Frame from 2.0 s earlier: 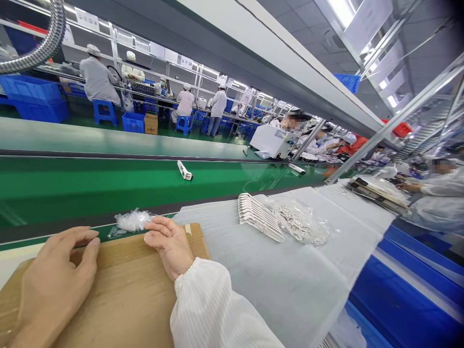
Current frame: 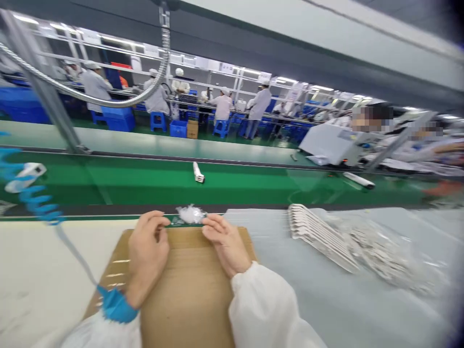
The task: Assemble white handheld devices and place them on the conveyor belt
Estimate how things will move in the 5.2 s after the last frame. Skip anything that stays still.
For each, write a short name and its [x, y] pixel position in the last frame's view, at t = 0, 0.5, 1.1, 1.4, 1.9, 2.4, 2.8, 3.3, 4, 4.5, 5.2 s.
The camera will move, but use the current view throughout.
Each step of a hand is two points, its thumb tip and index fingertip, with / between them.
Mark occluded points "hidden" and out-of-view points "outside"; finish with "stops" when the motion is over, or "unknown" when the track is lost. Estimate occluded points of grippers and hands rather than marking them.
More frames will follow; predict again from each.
white handheld device body: [198, 173] [184, 174] [175, 215] [184, 235] [144, 214] [143, 214] [167, 220] [173, 237] [162, 224] [181, 234] [183, 240]
white plastic front cover: hidden hidden hidden hidden hidden hidden [293, 224] [276, 226] [171, 238] [177, 233] [181, 240]
small clear protective film: hidden hidden hidden [208, 225] [202, 227] [181, 220] hidden hidden hidden hidden hidden
left hand: [161, 228]/[168, 226] [156, 232]/[168, 227] [178, 225]/[171, 203] [191, 240]/[196, 234] [157, 222]/[161, 220] [158, 217]/[161, 220] [183, 223]/[181, 219] [202, 241]/[194, 239] [172, 216]/[177, 229] [193, 236]/[195, 225] [200, 242]/[195, 219]
right hand: [203, 231]/[209, 217] [194, 181]/[195, 176] [205, 195]/[202, 188] [219, 213]/[215, 207] [201, 214]/[201, 221] [190, 222]/[181, 217] [293, 232]/[289, 232] [280, 227]/[282, 228] [202, 228]/[197, 215] [200, 229]/[199, 220] [208, 217]/[195, 225]

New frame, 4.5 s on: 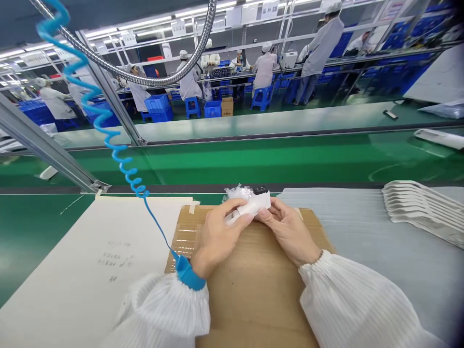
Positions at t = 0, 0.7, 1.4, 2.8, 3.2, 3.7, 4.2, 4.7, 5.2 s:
white handheld device body: [246, 210] hidden hidden [178, 159] [138, 164] stops
white plastic front cover: [247, 208] hidden hidden [178, 158] [138, 164] stops
left hand: [251, 214]/[251, 203] [260, 221]/[251, 197] [261, 225]/[261, 214] [190, 165]/[188, 165] [230, 213]/[234, 202] [212, 207]/[216, 202] [212, 207]/[216, 203] [212, 206]/[217, 203] [208, 205]/[214, 213]
right hand: [259, 207]/[254, 199] [269, 195]/[252, 202] [280, 194]/[276, 199] [261, 204]/[260, 192] [259, 208]/[259, 193] [256, 213]/[258, 193] [258, 211]/[258, 195] stops

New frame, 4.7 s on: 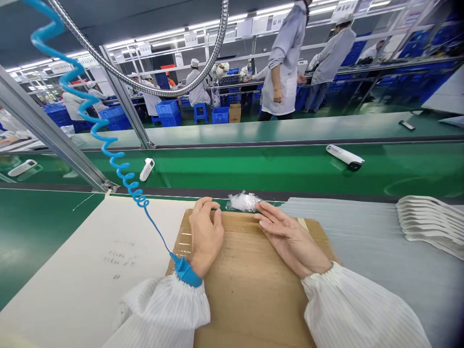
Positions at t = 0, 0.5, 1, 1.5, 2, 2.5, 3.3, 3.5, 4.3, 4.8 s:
stack of white plastic covers: [434, 221] [434, 221] [434, 221] [434, 221] [434, 221] [434, 221] [457, 232] [461, 230] outside [437, 253]
left hand: [215, 212]/[220, 210] [211, 211]/[217, 219] [212, 212]/[221, 219] [213, 216]/[221, 217] stops
right hand: [261, 220]/[261, 205] [262, 222]/[262, 206] [262, 222]/[262, 206] [261, 222]/[262, 206] [262, 222]/[261, 207] [262, 223]/[262, 207] [448, 248]/[449, 207] [445, 247]/[461, 217] [433, 228]/outside [412, 230]/[426, 198]

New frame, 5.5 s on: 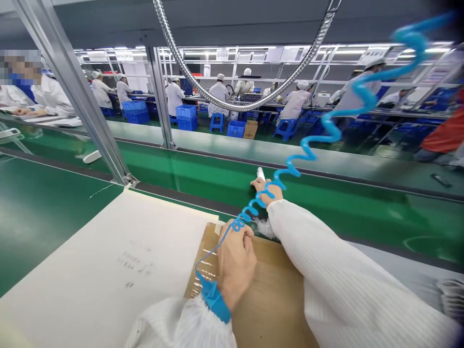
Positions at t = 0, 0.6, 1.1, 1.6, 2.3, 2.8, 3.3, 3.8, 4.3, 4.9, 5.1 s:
white handheld device body: [260, 178] [328, 283] [293, 267] [248, 233] [257, 229] [301, 250] [315, 256] [333, 257] [380, 277] [430, 326] [402, 295]
white plastic front cover: hidden hidden hidden hidden hidden hidden [463, 324] [359, 283] [363, 270] [419, 323] [394, 289]
left hand: [242, 239]/[252, 242] [284, 253]/[288, 253] [272, 252]/[275, 256] [243, 229]/[249, 238] [251, 221]/[253, 232] [280, 241]/[268, 237] [281, 240]/[271, 233] [293, 252]/[276, 245] [287, 252]/[285, 238] [335, 312]/[306, 274] [314, 281]/[296, 258]
right hand: [261, 192]/[249, 187] [316, 224]/[300, 223] [302, 236]/[298, 239] [289, 228]/[292, 237] [356, 272]/[351, 261] unknown

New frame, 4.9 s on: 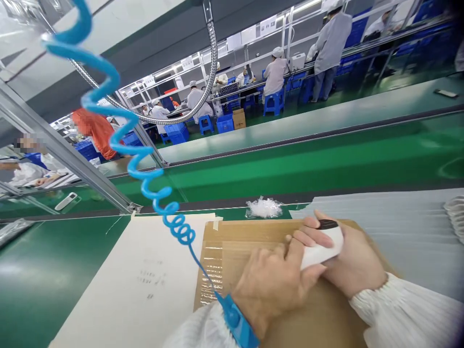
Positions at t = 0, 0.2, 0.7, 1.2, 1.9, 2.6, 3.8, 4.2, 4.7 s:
white handheld device body: hidden hidden hidden hidden [177, 205] [147, 197] stops
white plastic front cover: hidden hidden hidden hidden [177, 205] [147, 197] stops
left hand: [322, 268]/[300, 241] [297, 245]/[286, 230] [290, 232]/[284, 217] [260, 222]/[268, 249] unknown
right hand: [319, 199]/[318, 222] [306, 201]/[295, 214] [277, 223]/[269, 224] [308, 199]/[283, 204] [285, 223]/[281, 208] [283, 229]/[282, 211] [285, 218]/[282, 213] [284, 224]/[282, 214] [284, 226]/[282, 214]

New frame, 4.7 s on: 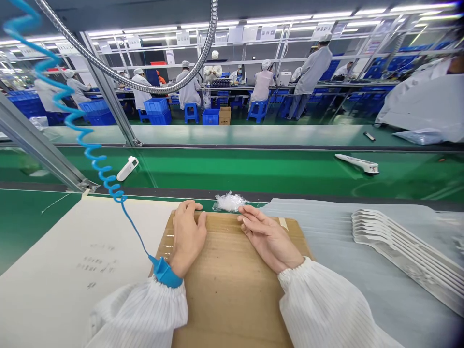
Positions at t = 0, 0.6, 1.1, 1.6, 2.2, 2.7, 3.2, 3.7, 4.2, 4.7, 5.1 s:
left hand: [201, 213]/[202, 210] [201, 213]/[202, 210] [201, 214]/[203, 210] [200, 214]/[202, 210] [200, 214]/[203, 209] [200, 213]/[202, 209] [192, 220]/[202, 208] [193, 220]/[203, 208] [194, 220]/[204, 209] [200, 214]/[206, 212] [202, 215]/[208, 214]

